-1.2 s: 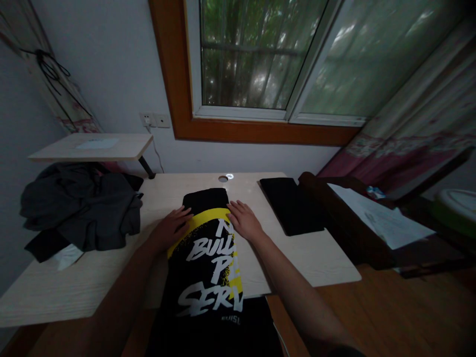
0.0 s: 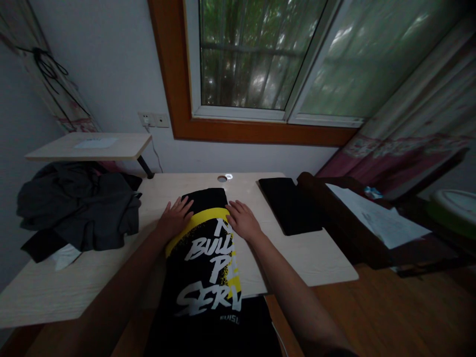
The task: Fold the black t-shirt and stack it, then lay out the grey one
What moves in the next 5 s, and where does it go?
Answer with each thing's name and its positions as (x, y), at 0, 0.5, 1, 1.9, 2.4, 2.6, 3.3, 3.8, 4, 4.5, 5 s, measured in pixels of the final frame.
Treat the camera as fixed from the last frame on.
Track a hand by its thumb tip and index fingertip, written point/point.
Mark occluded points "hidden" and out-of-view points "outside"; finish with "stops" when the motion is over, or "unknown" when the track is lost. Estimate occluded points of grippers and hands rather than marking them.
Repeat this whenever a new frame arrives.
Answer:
black t-shirt with white and yellow print: (205, 260) (205, 259) (204, 260) (205, 251) (204, 239) stops
left hand: (192, 214)/(193, 202) (187, 213)/(188, 202) (185, 223)/(187, 212) (185, 216)/(187, 208) (186, 198)/(189, 196) (194, 204)/(198, 198) (185, 210)/(188, 201) (168, 212)/(174, 205) (173, 218)/(180, 211) (175, 222)/(181, 217) (176, 224)/(182, 218)
right hand: (228, 216)/(226, 206) (230, 215)/(226, 209) (230, 216)/(225, 212) (228, 209)/(225, 212) (226, 194)/(224, 197) (219, 200)/(218, 195) (220, 209)/(223, 198) (236, 217)/(232, 208) (232, 224)/(228, 215) (230, 230)/(225, 222) (231, 229)/(226, 219)

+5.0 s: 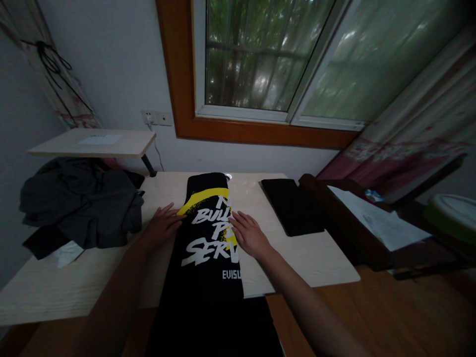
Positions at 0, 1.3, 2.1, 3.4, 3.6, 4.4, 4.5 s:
black t-shirt with white and yellow print: (207, 241) (207, 239) (205, 233) (212, 230) stops
left hand: (180, 222)/(185, 217) (182, 220)/(188, 212) (179, 209)/(184, 203) (203, 201)/(205, 190) (203, 205)/(204, 194) (202, 239)/(210, 225) (199, 241)/(208, 228)
right hand: (235, 229)/(229, 219) (234, 226)/(229, 215) (225, 212)/(222, 202) (213, 208)/(214, 197) (217, 209)/(219, 198) (221, 236)/(219, 220) (226, 235)/(222, 221)

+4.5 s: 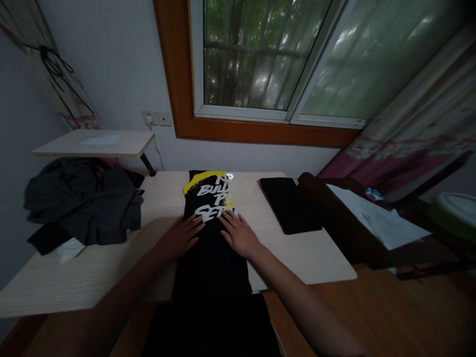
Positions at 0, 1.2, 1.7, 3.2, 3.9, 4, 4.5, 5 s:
black t-shirt with white and yellow print: (210, 231) (211, 232) (210, 232) (210, 247) (210, 236) (211, 227) (209, 233) (208, 242)
left hand: (196, 239)/(205, 226) (179, 250)/(194, 247) (183, 253)/(197, 252) (184, 252)/(192, 229) (187, 204)/(180, 190) (186, 197)/(178, 186) (192, 212)/(185, 194) (191, 213)/(191, 197)
right hand: (223, 233)/(219, 219) (239, 249)/(233, 246) (238, 253)/(232, 251) (238, 254)/(229, 252) (238, 203)/(231, 202) (236, 197)/(231, 193) (227, 209)/(226, 202) (230, 205)/(227, 199)

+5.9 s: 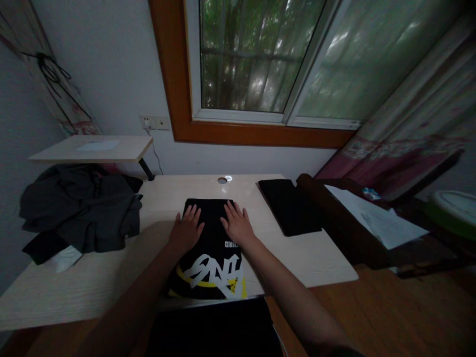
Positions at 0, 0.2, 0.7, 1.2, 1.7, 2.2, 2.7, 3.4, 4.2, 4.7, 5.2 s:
black t-shirt with white and yellow print: (207, 245) (208, 245) (207, 245) (208, 246) (208, 243) (206, 186) (205, 213) (207, 234) (205, 225) stops
left hand: (202, 224)/(200, 210) (186, 224)/(187, 212) (177, 233)/(178, 222) (192, 234)/(185, 212) (189, 230)/(184, 210) (183, 194)/(176, 179) (182, 227)/(179, 208) (183, 229)/(176, 212) (176, 217)/(173, 205) (202, 225)/(207, 213) (188, 218)/(189, 207)
right hand: (223, 219)/(225, 206) (237, 218)/(238, 207) (243, 228)/(240, 219) (230, 236)/(230, 221) (235, 230)/(234, 214) (237, 193)/(234, 184) (234, 221)/(233, 210) (232, 227)/(235, 210) (230, 212)/(231, 200) (211, 223)/(205, 212) (217, 219)/(217, 205)

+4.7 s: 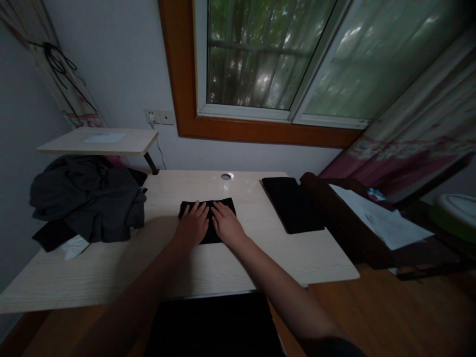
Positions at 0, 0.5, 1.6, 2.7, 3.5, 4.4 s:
black t-shirt with white and yellow print: (208, 220) (208, 222) (209, 222) (209, 222) (211, 221) (205, 209)
left hand: (206, 220)/(211, 208) (192, 213)/(193, 202) (178, 209)/(181, 203) (186, 218)/(191, 213) (197, 234)/(203, 226) (180, 216)/(186, 207)
right hand: (215, 218)/(209, 207) (220, 214)/(221, 201) (239, 210)/(234, 207) (238, 212)/(234, 204) (234, 216)/(230, 207) (233, 216)/(232, 212)

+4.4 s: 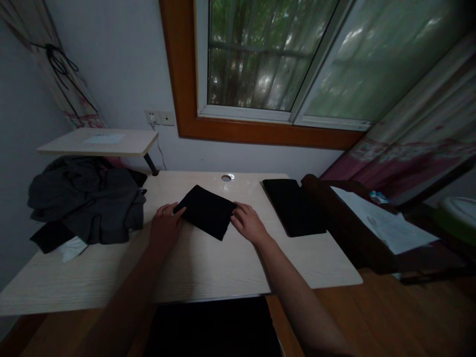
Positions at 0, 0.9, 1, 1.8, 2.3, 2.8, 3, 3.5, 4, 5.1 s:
black t-shirt with white and yellow print: (205, 211) (204, 220) (205, 220) (203, 219) (204, 220) (204, 220) (205, 220) (206, 221) (205, 224) (209, 226)
left hand: (179, 218)/(186, 208) (184, 216)/(186, 206) (184, 217)/(187, 205) (184, 216)/(187, 205) (183, 215)/(186, 204) (181, 213)/(182, 202) (181, 214)/(182, 202) (186, 216)/(184, 203) (193, 206)/(180, 198) (195, 204)/(190, 192)
right hand: (233, 218)/(232, 214) (236, 218)/(239, 229) (235, 216)/(234, 223) (197, 219)/(199, 204) (221, 220)/(222, 208) (228, 219)/(224, 209) (225, 224)/(223, 211) (226, 228)/(223, 217) (225, 233)/(224, 228) (221, 222)/(221, 216)

